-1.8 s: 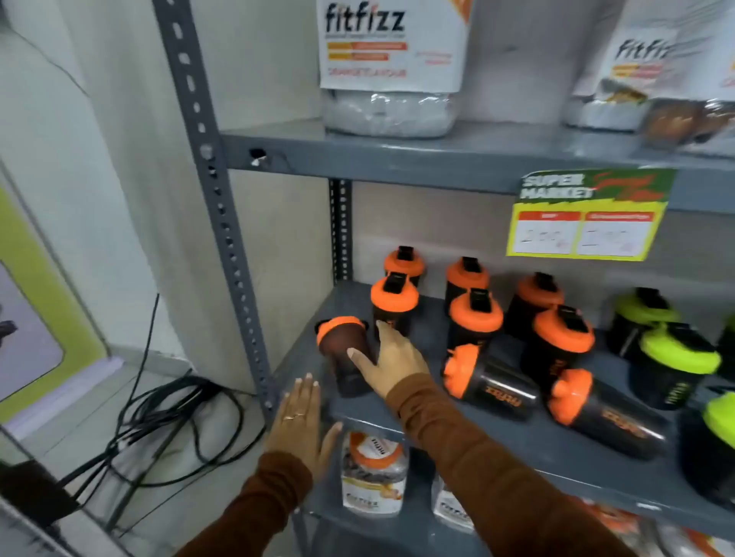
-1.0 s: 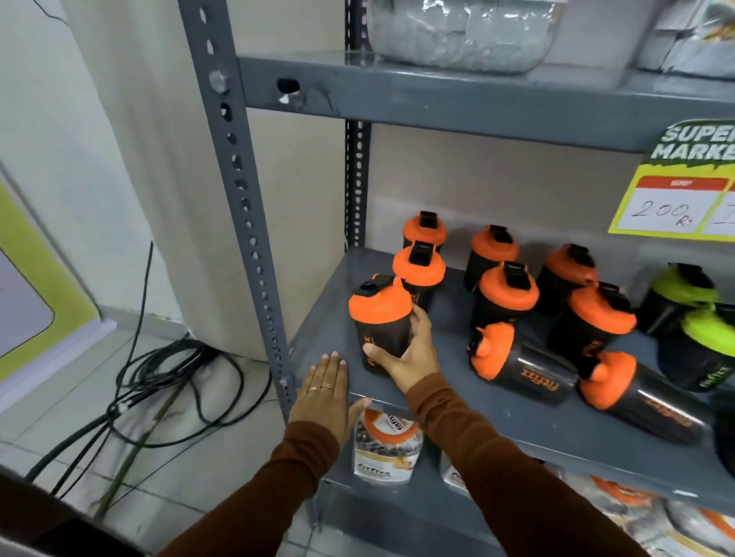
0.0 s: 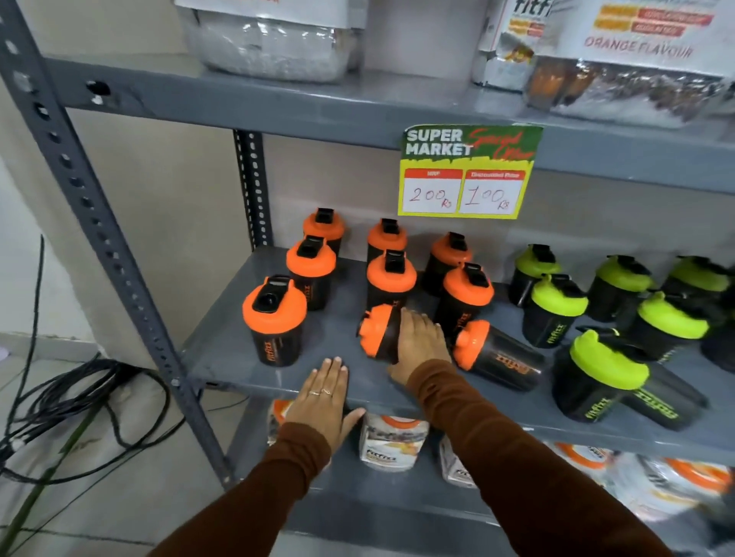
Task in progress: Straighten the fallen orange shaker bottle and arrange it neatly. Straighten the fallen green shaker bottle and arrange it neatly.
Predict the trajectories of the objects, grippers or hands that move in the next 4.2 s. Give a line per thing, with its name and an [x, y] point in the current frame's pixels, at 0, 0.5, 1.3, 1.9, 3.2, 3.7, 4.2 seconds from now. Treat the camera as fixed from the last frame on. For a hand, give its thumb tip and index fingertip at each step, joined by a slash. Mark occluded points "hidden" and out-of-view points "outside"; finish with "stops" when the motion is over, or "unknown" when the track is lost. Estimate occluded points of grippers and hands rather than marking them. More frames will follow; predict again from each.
orange-lidded black shaker bottle: [498, 355] [498, 355] [497, 355] [466, 346] [475, 348] stops
green-lidded black shaker bottle: [664, 394] [664, 394] [664, 394] [664, 394] [652, 378] [679, 377] [713, 385]
left hand: [361, 398]/[336, 393] [351, 389]/[333, 396] [353, 390]/[330, 398] [355, 405]/[333, 384] [563, 433]/[522, 435] [553, 424]/[532, 391] [555, 423]/[534, 390]
right hand: [388, 363]/[406, 305] [379, 359]/[405, 315] [448, 376]/[479, 326] [451, 377]/[486, 339] [641, 410]/[666, 357] [659, 407]/[702, 372] [667, 409]/[705, 391]

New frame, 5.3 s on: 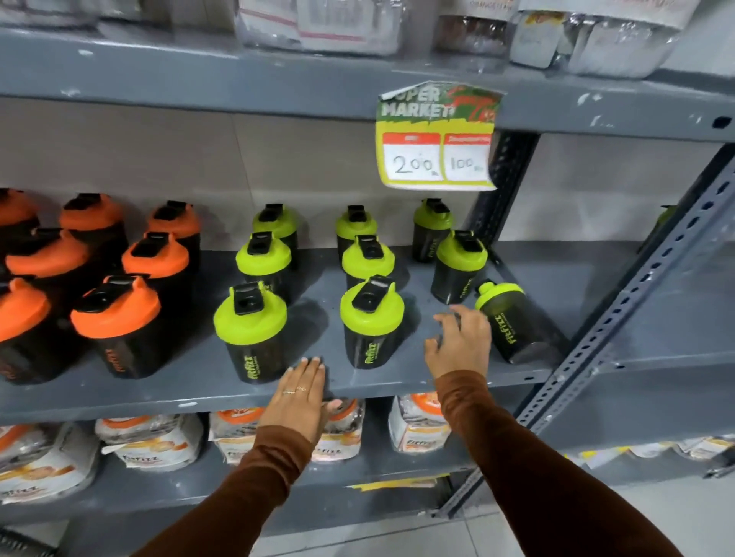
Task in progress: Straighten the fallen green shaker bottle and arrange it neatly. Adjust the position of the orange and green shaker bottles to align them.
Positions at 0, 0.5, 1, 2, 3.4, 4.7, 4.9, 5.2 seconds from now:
orange-lidded black shaker bottle: [122, 326] [122, 326] [122, 326] [122, 326] [122, 326] [122, 326] [126, 325] [136, 322]
green-lidded black shaker bottle: [372, 322] [372, 322] [372, 322] [377, 319] [378, 321] [398, 323] stops
green-lidded black shaker bottle: [513, 320] [510, 313] [487, 313] [492, 316] stops
left hand: [338, 393]/[313, 407] [349, 376]/[315, 361] [356, 382]/[320, 349] [402, 353]/[356, 334] [405, 356]/[356, 336] [172, 376]/[110, 374] [163, 370]/[79, 343] [163, 361]/[122, 332]
right hand: [431, 349]/[438, 325] [491, 351]/[511, 315] [457, 341]/[507, 319] [464, 352]/[496, 335] [470, 358]/[496, 340] [235, 385]/[299, 328] [230, 374]/[292, 327] [231, 362]/[287, 334]

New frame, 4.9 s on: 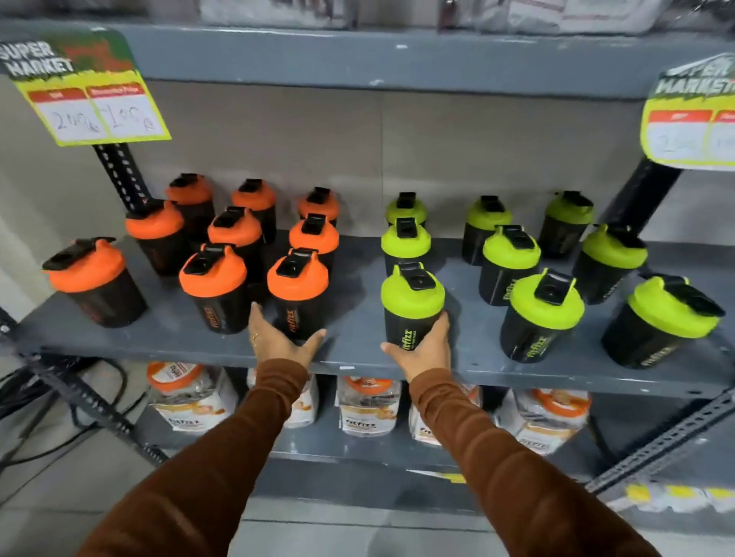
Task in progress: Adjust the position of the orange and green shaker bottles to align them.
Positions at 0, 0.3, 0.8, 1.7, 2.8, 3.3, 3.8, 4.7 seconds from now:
orange-lidded black shaker bottle: [217, 289] [217, 289] [217, 289] [217, 289] [217, 289] [238, 287] [232, 292] [218, 296]
left hand: [322, 335]/[259, 304] [320, 328]/[285, 300] [323, 331]/[287, 307] [316, 336]/[290, 313] [233, 356]/[226, 336] [124, 326]/[81, 298] [128, 315]/[102, 295] [121, 325]/[95, 302]
right hand: [382, 346]/[435, 310] [383, 336]/[430, 315] [385, 341]/[427, 321] [383, 338]/[428, 324] [262, 355]/[265, 351] [195, 323]/[257, 294] [192, 325]/[241, 305] [177, 330]/[231, 311]

